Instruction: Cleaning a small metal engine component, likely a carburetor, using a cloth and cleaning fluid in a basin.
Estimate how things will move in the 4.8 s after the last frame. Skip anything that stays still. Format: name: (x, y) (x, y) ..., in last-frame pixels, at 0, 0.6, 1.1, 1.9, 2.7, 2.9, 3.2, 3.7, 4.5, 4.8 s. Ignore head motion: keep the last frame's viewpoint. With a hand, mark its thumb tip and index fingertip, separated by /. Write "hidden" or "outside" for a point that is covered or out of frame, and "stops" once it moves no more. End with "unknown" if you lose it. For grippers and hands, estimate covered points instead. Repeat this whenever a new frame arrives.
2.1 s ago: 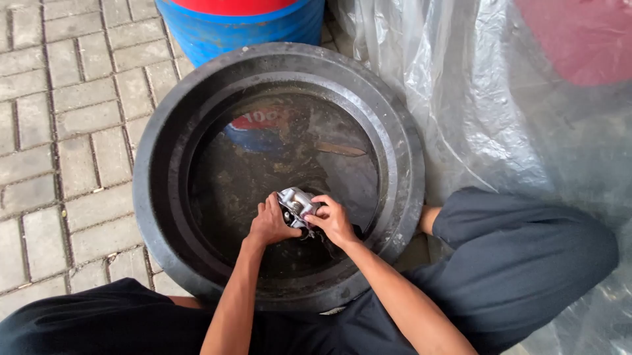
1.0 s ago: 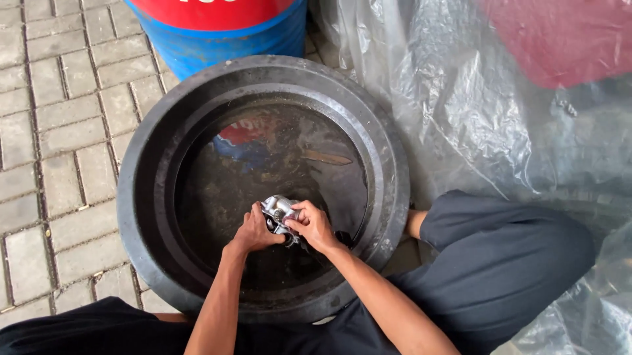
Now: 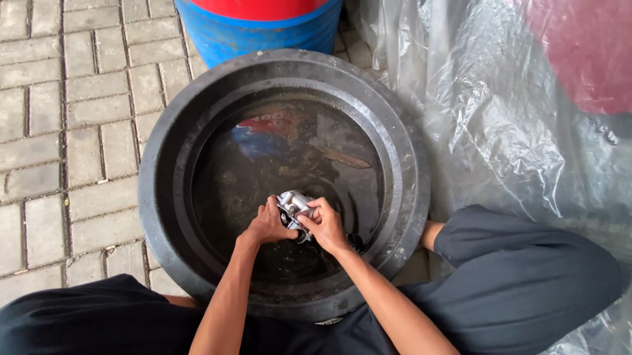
right hand: (299, 219)/(307, 206) (301, 219)/(309, 206) (297, 214)/(310, 206) (297, 213)/(306, 205) (312, 223)/(312, 215) (309, 222)/(311, 221) (308, 216)/(313, 218) (320, 206)/(321, 209) (314, 212)/(318, 216) (320, 208)/(320, 213)

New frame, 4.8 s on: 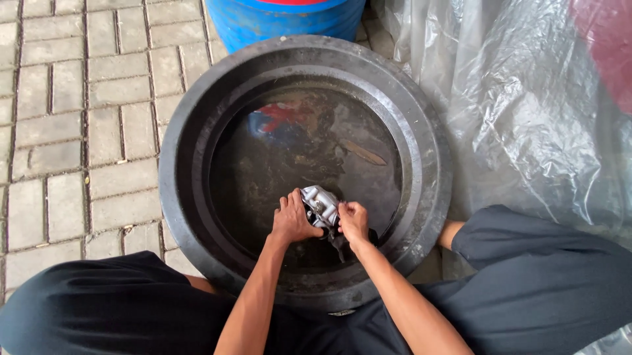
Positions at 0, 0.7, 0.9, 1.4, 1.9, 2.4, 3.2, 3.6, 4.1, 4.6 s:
small purple scrubbing cloth: (337, 212) (336, 217) (336, 219) (340, 214) (340, 213) (349, 200) (340, 212) (340, 212) (343, 207) (343, 206)
left hand: (325, 234)/(296, 193) (325, 235)/(295, 194) (326, 236)/(298, 196) (326, 233)/(297, 194) (325, 232)/(297, 192) (323, 234)/(297, 192) (323, 235)/(297, 191) (321, 238)/(295, 194) (325, 234)/(297, 192) (292, 193)/(295, 192)
right hand: (341, 204)/(340, 209) (334, 213)/(336, 217) (337, 212)/(338, 214) (338, 207)/(336, 211) (338, 202)/(337, 207) (353, 194)/(353, 195) (337, 210)/(337, 213) (336, 210)/(335, 214) (341, 200)/(340, 203) (345, 200)/(343, 203)

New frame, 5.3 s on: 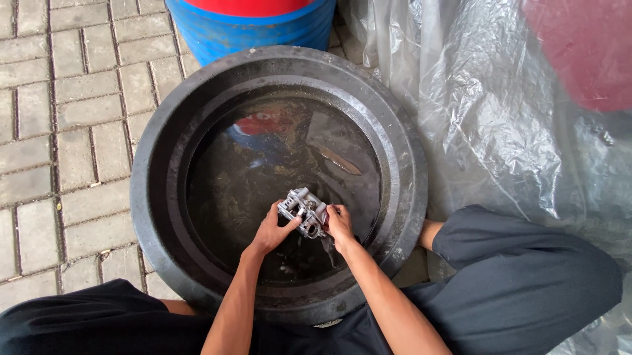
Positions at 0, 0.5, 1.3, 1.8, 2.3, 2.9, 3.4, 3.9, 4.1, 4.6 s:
silver metal engine part: (304, 212) (303, 211) (293, 230) (296, 229) (290, 236) (295, 226) (296, 233) (302, 232) (296, 234) (292, 228)
small purple scrubbing cloth: (328, 214) (325, 213) (316, 226) (318, 233) (302, 240) (315, 240) (316, 217) (321, 227) (314, 231) (313, 226)
left hand: (302, 218)/(285, 201) (295, 209)/(274, 203) (277, 200)/(275, 208) (285, 197)/(286, 202) (298, 204)/(294, 214) (308, 240)/(291, 211) (293, 246)/(287, 216) (292, 242)/(300, 210) (283, 245)/(295, 217) (277, 228)/(275, 205)
right hand: (327, 204)/(327, 207) (328, 202)/(326, 205) (321, 217)/(321, 224) (325, 222)/(323, 227) (309, 236)/(300, 238) (322, 229)/(315, 234) (320, 208)/(321, 211) (324, 217)/(322, 221) (315, 220)/(313, 225) (315, 216)/(314, 219)

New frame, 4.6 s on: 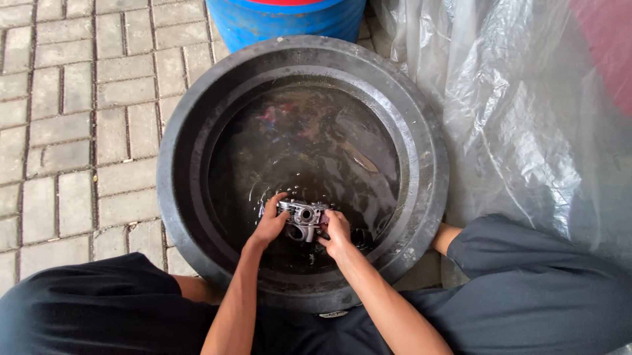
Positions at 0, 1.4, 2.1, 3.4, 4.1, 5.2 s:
small purple scrubbing cloth: (324, 219) (317, 246) (310, 224) (321, 271) (317, 266) (320, 215)
left hand: (289, 217)/(288, 194) (297, 216)/(299, 200) (299, 217)/(291, 236) (300, 246)/(290, 228) (303, 239)/(290, 229) (299, 238)/(286, 195)
right hand: (327, 209)/(326, 212) (315, 249)/(317, 254) (316, 227)/(311, 235) (302, 279)/(284, 265) (296, 272)/(285, 263) (319, 219)/(318, 214)

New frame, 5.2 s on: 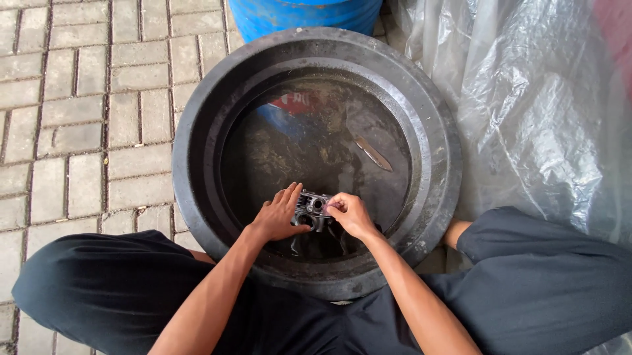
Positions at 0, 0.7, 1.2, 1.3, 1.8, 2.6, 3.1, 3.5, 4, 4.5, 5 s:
small purple scrubbing cloth: (331, 207) (323, 211) (320, 211) stops
right hand: (329, 210)/(329, 206) (315, 217)/(320, 215) (316, 219)/(315, 209) (317, 219)/(314, 214) (313, 217)/(315, 214) (315, 218)/(324, 215) (312, 215)/(323, 213) (308, 215)/(322, 214) (311, 216)/(327, 212) (311, 218)/(312, 198) (311, 219)/(311, 197)

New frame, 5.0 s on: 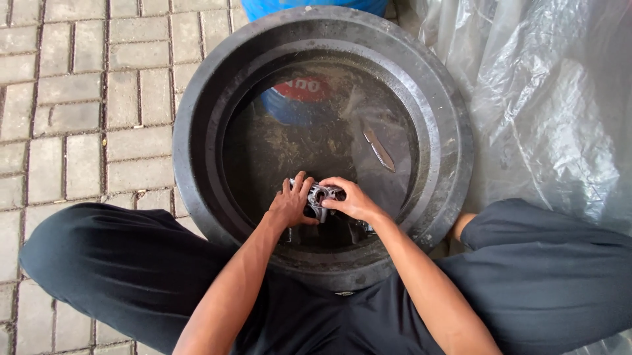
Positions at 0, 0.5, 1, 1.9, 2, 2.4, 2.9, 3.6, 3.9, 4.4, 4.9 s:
silver metal engine part: (317, 199) (317, 199) (318, 198) (338, 195) (338, 195) (338, 195) (338, 195) (320, 198) stops
small purple scrubbing cloth: (328, 197) (323, 196) (326, 199) (348, 164) (351, 163) (358, 158) (354, 164) (336, 201) (329, 205) stops
left hand: (314, 224)/(308, 181) (315, 223)/(309, 181) (315, 222)/(308, 180) (342, 173)/(339, 168) (344, 172)/(340, 170) (349, 168)/(356, 159) (350, 166)/(350, 161) (314, 221)/(309, 174) (312, 223)/(308, 177) (317, 224)/(308, 181) (321, 216)/(310, 184)
right hand: (321, 207)/(321, 186) (315, 207)/(318, 187) (332, 205)/(339, 191) (350, 172)/(348, 170) (353, 170)/(351, 164) (359, 164)/(360, 158) (354, 167)/(352, 161) (335, 204)/(337, 199) (326, 203)/(332, 201) (324, 205)/(328, 206) (323, 205)/(326, 205)

